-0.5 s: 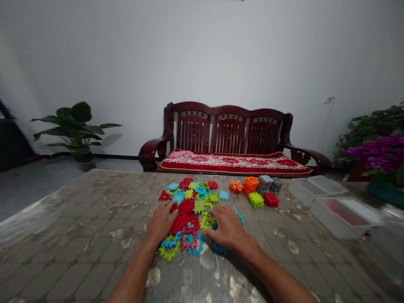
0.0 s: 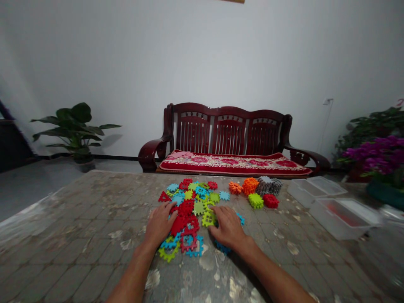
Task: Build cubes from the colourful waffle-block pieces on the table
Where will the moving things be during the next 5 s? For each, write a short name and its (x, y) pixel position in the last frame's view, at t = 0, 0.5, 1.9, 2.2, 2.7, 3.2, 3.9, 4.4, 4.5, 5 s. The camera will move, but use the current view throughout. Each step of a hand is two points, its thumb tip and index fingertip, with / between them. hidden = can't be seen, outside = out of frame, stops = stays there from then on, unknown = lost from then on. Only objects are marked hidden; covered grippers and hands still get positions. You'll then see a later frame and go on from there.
green waffle piece with window holes: (209, 219) (251, 190) (255, 197) (255, 197) (255, 197) hidden hidden hidden hidden hidden
green waffle frame piece: (208, 207) (208, 207) (211, 209) (216, 210) (216, 210) (251, 192) (255, 195) stops
bunch of blue waffle frame pieces: (222, 247) (222, 247) (222, 247) (222, 247) (222, 247) (222, 247) (222, 247) (222, 247) (222, 247) (223, 228)
right hand: (213, 226)/(210, 209) (251, 193)/(254, 186) (211, 219)/(211, 212) (220, 216)/(219, 214) (222, 216)/(220, 214) (252, 196)/(253, 191) (252, 198)/(261, 189) (246, 198)/(251, 188) (237, 204)/(239, 193) (217, 238)/(217, 215)

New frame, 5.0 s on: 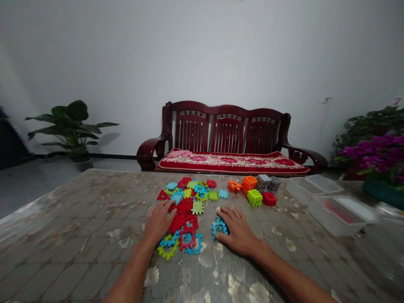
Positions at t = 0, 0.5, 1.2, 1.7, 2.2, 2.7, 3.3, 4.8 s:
bunch of blue waffle frame pieces: (222, 226) (224, 214) (224, 213) (224, 213) (222, 211) (218, 213) (221, 216) (221, 216)
bunch of red, blue and green waffle pieces: (183, 236) (183, 236) (183, 237) (196, 220) (193, 219) stops
left hand: (173, 209)/(175, 202) (173, 207)/(174, 200) (183, 256)/(179, 219) (208, 231)/(203, 208) (172, 203)/(169, 197) (165, 207)/(163, 201) stops
right hand: (216, 236)/(216, 213) (238, 198)/(231, 197) (236, 198)/(229, 199) (233, 198)/(227, 199) (232, 200)/(226, 197) (223, 203)/(219, 197) (231, 206)/(224, 203) (235, 217)/(233, 208)

